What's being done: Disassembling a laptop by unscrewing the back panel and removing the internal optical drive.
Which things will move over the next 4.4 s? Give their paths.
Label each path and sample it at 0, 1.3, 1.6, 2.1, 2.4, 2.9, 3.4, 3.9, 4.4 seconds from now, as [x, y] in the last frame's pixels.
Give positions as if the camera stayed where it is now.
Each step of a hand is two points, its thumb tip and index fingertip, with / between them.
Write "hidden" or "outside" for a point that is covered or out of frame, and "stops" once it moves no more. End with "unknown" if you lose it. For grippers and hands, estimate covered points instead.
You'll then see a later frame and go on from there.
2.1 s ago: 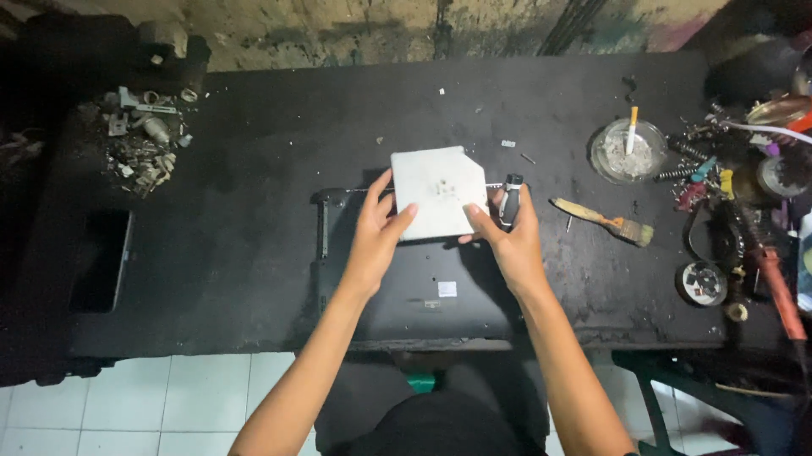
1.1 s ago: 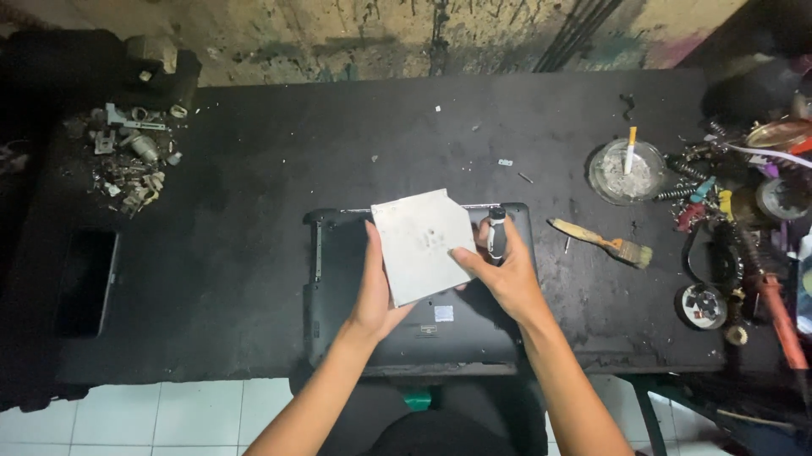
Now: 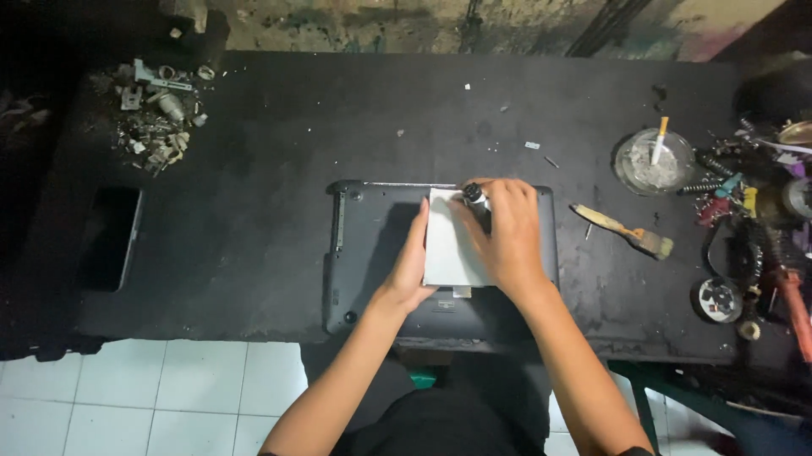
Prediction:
slim optical drive: [457, 241] [458, 241] [460, 243] [445, 252] [449, 246] [452, 251] [463, 250] [437, 220] [432, 234]
silver metal drive cover: [457, 238] [466, 236] [469, 238] [474, 237] [481, 233] [475, 236] [490, 242] [593, 206] [638, 289]
black and silver screwdriver: [478, 205] [496, 245] [501, 258] [509, 258] [536, 267] [502, 279] [528, 297] [668, 258] [716, 325]
left hand: [431, 193]/[469, 207] [430, 214]/[449, 175] [446, 220]/[454, 181] [438, 203]/[445, 179] [425, 222]/[434, 184] [451, 246]/[437, 190] [480, 281]/[447, 196] [392, 211]/[418, 196] [441, 254]/[431, 224]
right hand: [454, 205]/[473, 200] [451, 275]/[493, 208] [451, 287]/[484, 256] [473, 271]/[490, 222] [489, 262]/[515, 252] [490, 255]/[494, 263] [506, 252]/[520, 287] [602, 231]/[650, 253] [670, 302]/[703, 317]

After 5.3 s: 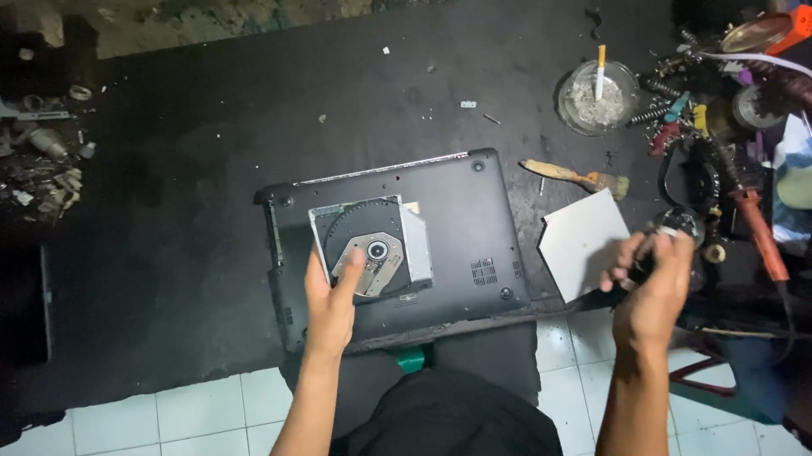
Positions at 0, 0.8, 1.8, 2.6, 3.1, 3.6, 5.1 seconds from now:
slim optical drive: [369, 247] [373, 247] [368, 235] [372, 237] [372, 239] [372, 232] [373, 231]
black and silver screwdriver: [651, 251] [527, 194] [517, 193] [514, 192] [548, 180] [469, 239] [442, 259]
wooden-handled paintbrush: [575, 176] [575, 176] [568, 162] [557, 167] stops
left hand: [357, 252]/[346, 220] [375, 252]/[336, 214] [378, 270]/[350, 219] [343, 254]/[340, 221] stops
right hand: [664, 235]/[648, 239] [508, 192]/[534, 165] [562, 168]/[570, 148] [507, 208]/[530, 211] [549, 189]/[545, 206] [438, 241]/[450, 233] [404, 252]/[427, 243]

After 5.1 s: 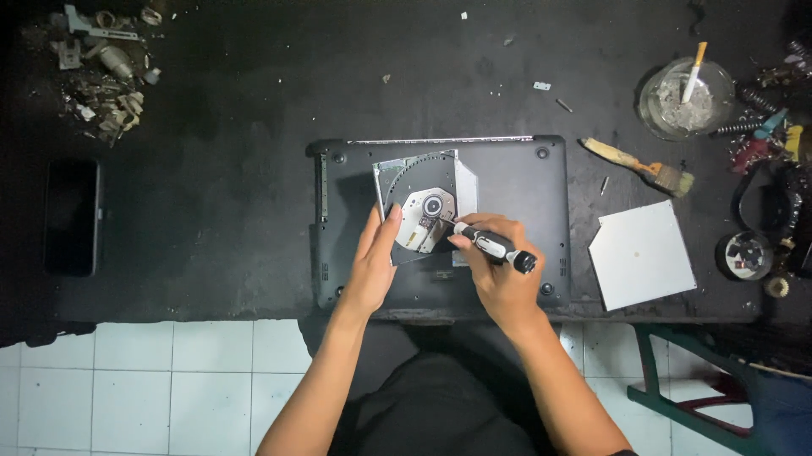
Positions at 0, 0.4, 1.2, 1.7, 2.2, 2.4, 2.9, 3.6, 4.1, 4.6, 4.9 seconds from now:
black and silver screwdriver: [490, 244] [481, 250] [473, 250] [472, 247] [485, 247] [483, 245] [481, 240] [472, 254] [471, 259] [464, 263] [456, 268]
right hand: [453, 231]/[479, 225] [442, 237]/[465, 235] [440, 233]/[455, 233] [443, 230]/[457, 231] [452, 234]/[469, 233] [450, 234]/[468, 232] [449, 234]/[464, 226] [438, 242]/[451, 240] [440, 243]/[449, 245] [435, 250]/[444, 252] [433, 257]/[441, 255]

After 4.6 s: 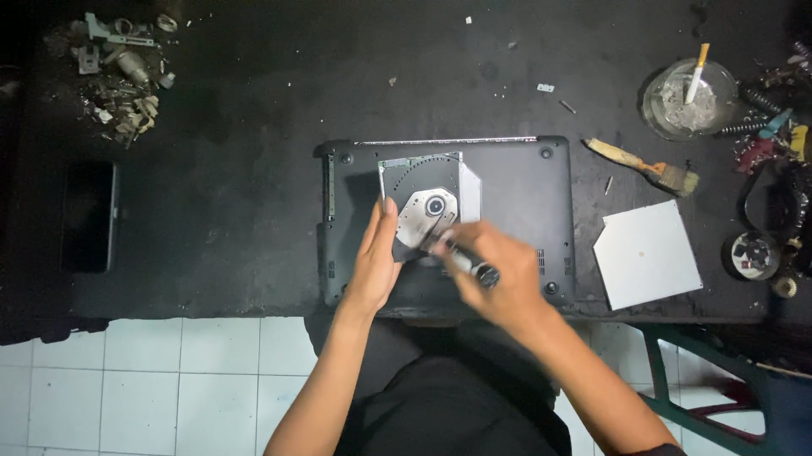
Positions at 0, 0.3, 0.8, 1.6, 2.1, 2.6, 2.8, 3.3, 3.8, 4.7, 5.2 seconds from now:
black and silver screwdriver: [468, 260] [461, 265] [479, 247] [461, 262] [460, 258] [475, 245] [528, 215] [516, 221] [525, 229] [505, 237] [502, 241]
left hand: [386, 210]/[388, 191] [389, 206]/[388, 192] [384, 212]/[387, 194] [388, 210]/[387, 194] [384, 213]/[390, 194] [387, 210]/[390, 194] [388, 208]/[388, 195] [389, 207]/[388, 195] [449, 232]/[411, 175] [446, 223]/[409, 176] [444, 220]/[408, 175]
right hand: [440, 246]/[448, 247] [438, 254]/[446, 251] [445, 236]/[454, 238] [436, 252]/[444, 250] [440, 245]/[449, 244] [443, 236]/[452, 238] [491, 204]/[503, 208] [480, 206]/[494, 208] [497, 215]/[511, 210] [467, 218]/[480, 211] [463, 221]/[474, 215]

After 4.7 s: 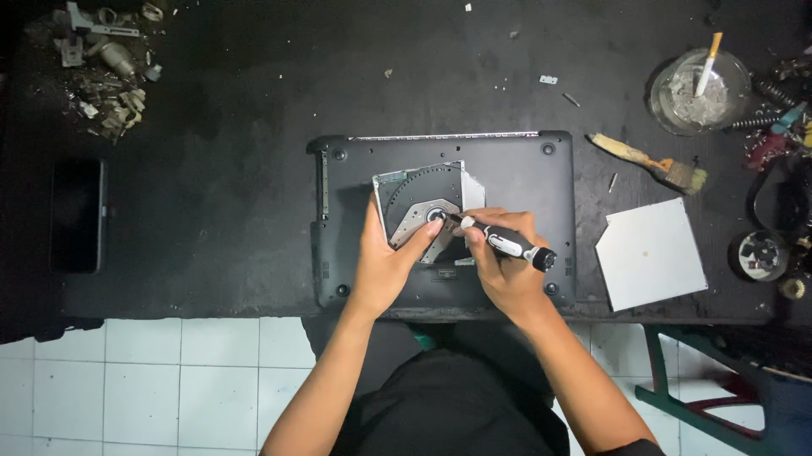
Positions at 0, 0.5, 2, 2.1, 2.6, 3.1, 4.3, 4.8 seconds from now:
black and silver screwdriver: [502, 241] [499, 244] [512, 233] [517, 232] [507, 235] [501, 236] stops
left hand: [441, 225]/[403, 176] [439, 222]/[402, 175] [428, 216]/[402, 177] [420, 212]/[401, 175] [439, 225]/[406, 179] [438, 227]/[409, 184] [441, 226]/[406, 176] [433, 224]/[406, 181]
right hand: [463, 220]/[477, 213] [459, 224]/[471, 217] [471, 218]/[481, 213] [482, 217]/[489, 214] [469, 219]/[482, 213] [460, 221]/[474, 214] [471, 218]/[487, 212] [463, 220]/[477, 214]

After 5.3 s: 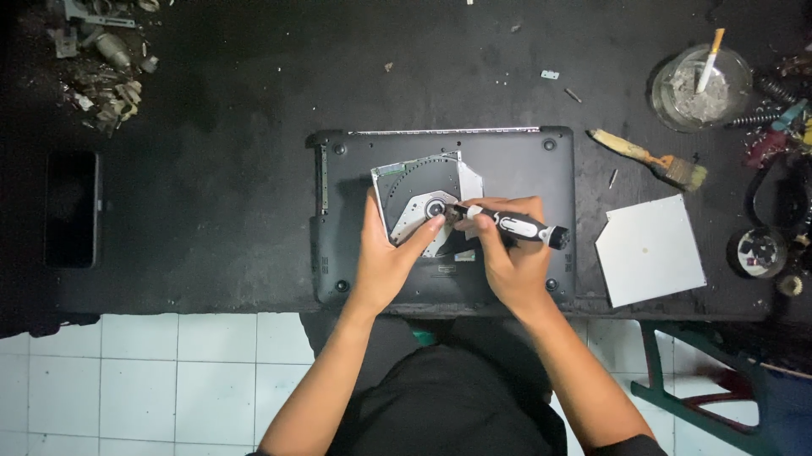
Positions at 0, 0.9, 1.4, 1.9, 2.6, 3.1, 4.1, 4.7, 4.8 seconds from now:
left hand: [441, 221]/[407, 173] [431, 214]/[406, 173] [441, 223]/[407, 176] [439, 220]/[408, 175] [438, 219]/[408, 175] [439, 219]/[406, 174] [422, 207]/[402, 170] [438, 219]/[407, 177] [431, 213]/[404, 175]

